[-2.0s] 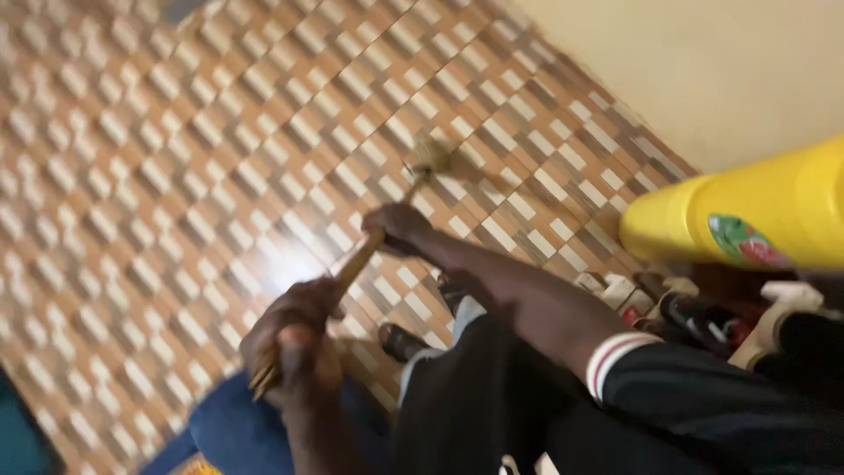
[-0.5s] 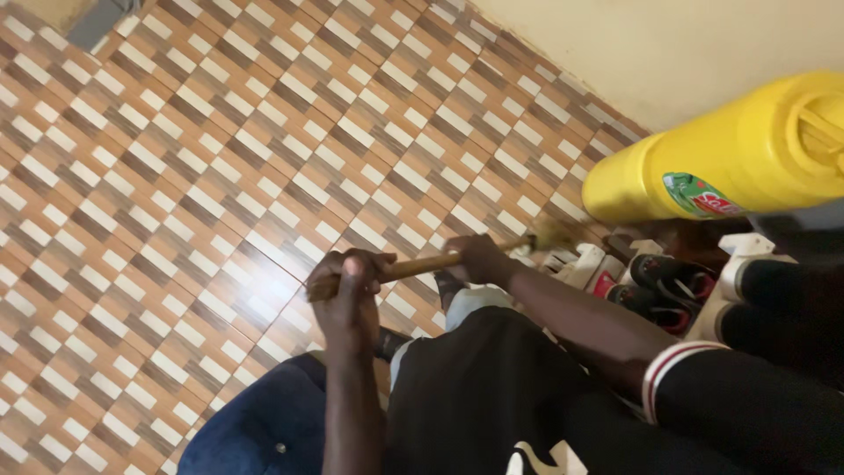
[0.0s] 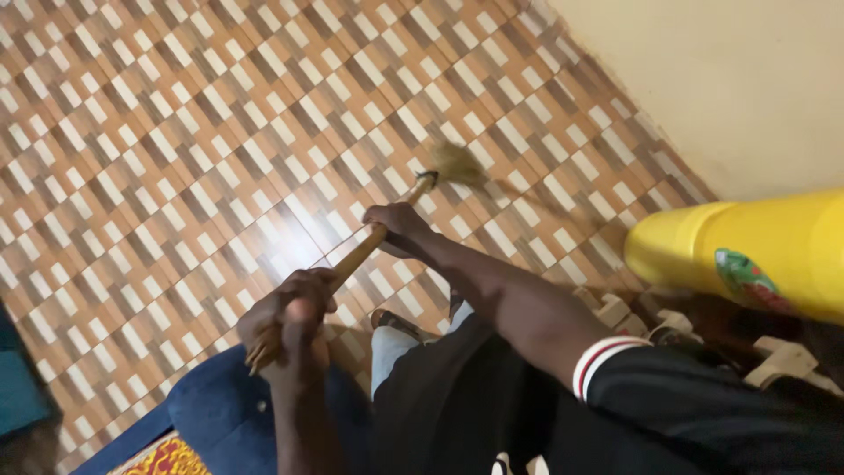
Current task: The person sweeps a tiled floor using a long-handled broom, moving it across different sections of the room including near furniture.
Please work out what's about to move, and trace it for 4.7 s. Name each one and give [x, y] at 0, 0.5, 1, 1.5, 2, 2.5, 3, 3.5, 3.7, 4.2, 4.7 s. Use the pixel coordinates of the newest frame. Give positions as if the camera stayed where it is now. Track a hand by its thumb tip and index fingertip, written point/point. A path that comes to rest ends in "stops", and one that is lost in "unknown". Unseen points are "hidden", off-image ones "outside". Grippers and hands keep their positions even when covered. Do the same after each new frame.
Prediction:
wooden-handled straw broom: [369, 244] [495, 231] [449, 213] [490, 192] [521, 207] [551, 202] [477, 221] [441, 268] [506, 261] [479, 287] [499, 281]
left hand: [299, 301]/[306, 327] [444, 220]/[445, 239] [385, 212]/[390, 237] [440, 182]/[456, 203] [482, 193]/[498, 215] [499, 177]/[516, 199] [468, 235]/[470, 245] [401, 360]/[417, 358] [475, 308]/[491, 312] [517, 360]/[504, 378] [467, 338]/[474, 351]
right hand: [366, 226]/[364, 222] [501, 234]/[505, 204] [448, 213]/[449, 199] [488, 200]/[487, 189] [506, 218]/[511, 207] [539, 203]/[539, 198] [463, 215]/[464, 206] [428, 246]/[429, 240] [497, 245]/[498, 233] [440, 252]/[445, 260] [482, 256]/[480, 251]

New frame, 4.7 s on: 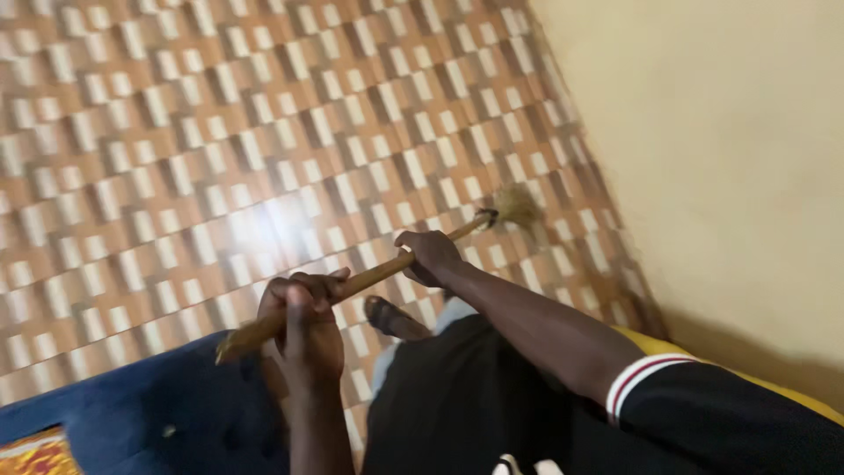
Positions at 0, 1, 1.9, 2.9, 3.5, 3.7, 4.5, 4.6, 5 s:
wooden-handled straw broom: [389, 269] [347, 226] [389, 207] [519, 226] [617, 198] [609, 211] [610, 172] [598, 180] [518, 200]
left hand: [301, 287]/[312, 308] [254, 252]/[274, 263] [411, 253]/[412, 271] [609, 294]/[579, 307] [653, 201]/[649, 232] [672, 218]/[663, 255] [626, 153]/[636, 184] [625, 154]/[629, 195] [596, 212]/[595, 235]
right hand: [396, 252]/[398, 248] [366, 225]/[364, 218] [373, 201]/[366, 198] [479, 217]/[468, 211] [584, 197]/[574, 184] [569, 214]/[562, 206] [580, 175]/[577, 173] [568, 183]/[565, 182] [475, 199]/[478, 194]

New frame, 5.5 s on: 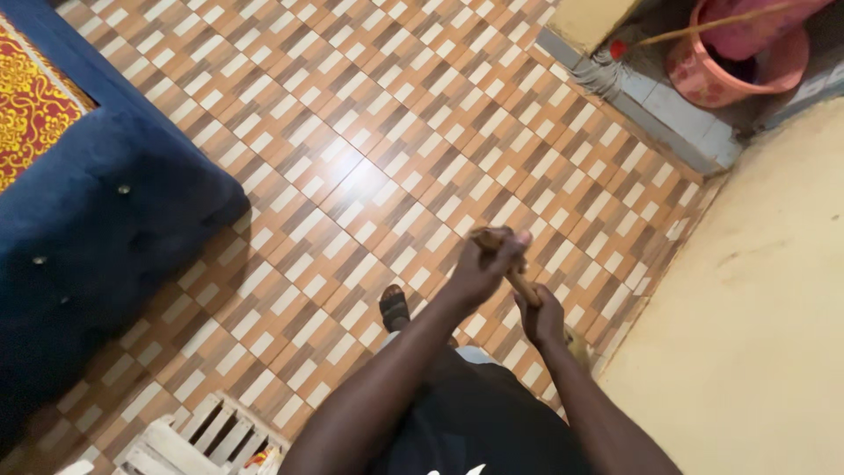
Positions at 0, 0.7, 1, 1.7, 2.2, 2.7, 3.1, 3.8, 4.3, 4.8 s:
wooden-handled straw broom: [522, 286] [447, 184] [507, 208] [514, 185] [539, 213] [510, 214] [527, 190] [532, 216] [563, 148] [532, 138]
left hand: [524, 235]/[513, 266] [420, 157]/[416, 189] [487, 154]/[479, 181] [537, 151]/[523, 189] [541, 152]/[533, 181] [528, 167]/[516, 200] [555, 174]/[537, 207] [554, 180]/[530, 218] [573, 73]/[552, 115] [543, 73]/[527, 107]
right hand: [515, 293]/[521, 289] [445, 189]/[442, 174] [504, 223]/[500, 215] [489, 191]/[487, 186] [531, 229]/[535, 240] [491, 223]/[492, 223] [508, 195]/[506, 190] [512, 222]/[508, 216] [559, 167]/[558, 159] [525, 165]/[520, 161]

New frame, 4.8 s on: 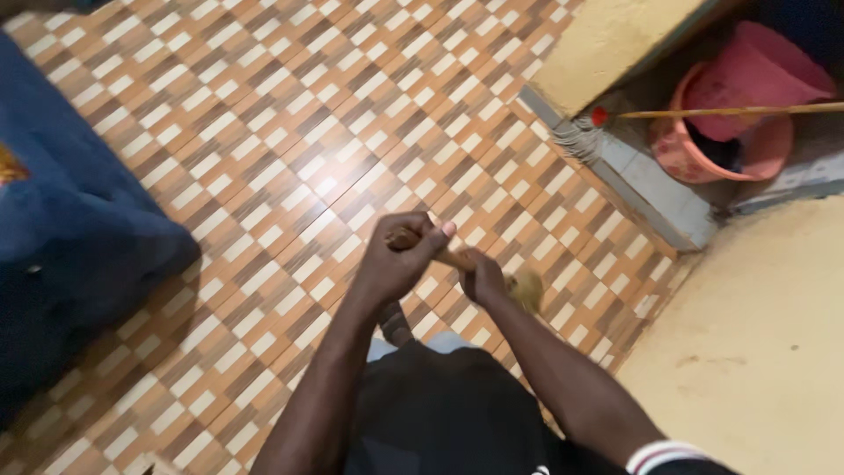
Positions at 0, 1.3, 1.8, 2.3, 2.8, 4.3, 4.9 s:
wooden-handled straw broom: [458, 260] [475, 216] [554, 244] [513, 218] [530, 244] [614, 306] [653, 294]
left hand: [449, 235]/[433, 264] [463, 231]/[468, 240] [561, 183]/[557, 209] [547, 200]/[535, 234] [539, 203]/[531, 231] [691, 330]/[671, 354] [670, 277]/[674, 305]
right hand: [461, 266]/[457, 259] [444, 204]/[450, 212] [541, 260]/[551, 273] [479, 211]/[478, 215] [523, 251]/[528, 264] [578, 286]/[570, 275] [624, 291]/[615, 290]

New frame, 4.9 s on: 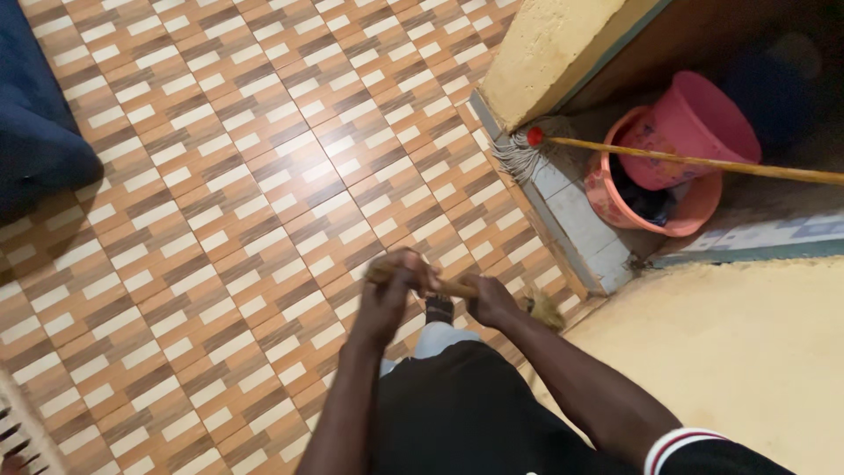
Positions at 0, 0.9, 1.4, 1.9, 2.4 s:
wooden-handled straw broom: [455, 289] [497, 254] [444, 193] [456, 196] [360, 174]
left hand: [410, 252]/[419, 288] [461, 212]/[474, 237] [454, 187]/[442, 221] [424, 131]/[425, 170] [305, 116]/[314, 153]
right hand: [464, 290]/[457, 288] [496, 257]/[494, 257] [437, 188]/[435, 185] [465, 209]/[464, 212] [378, 187]/[376, 189]

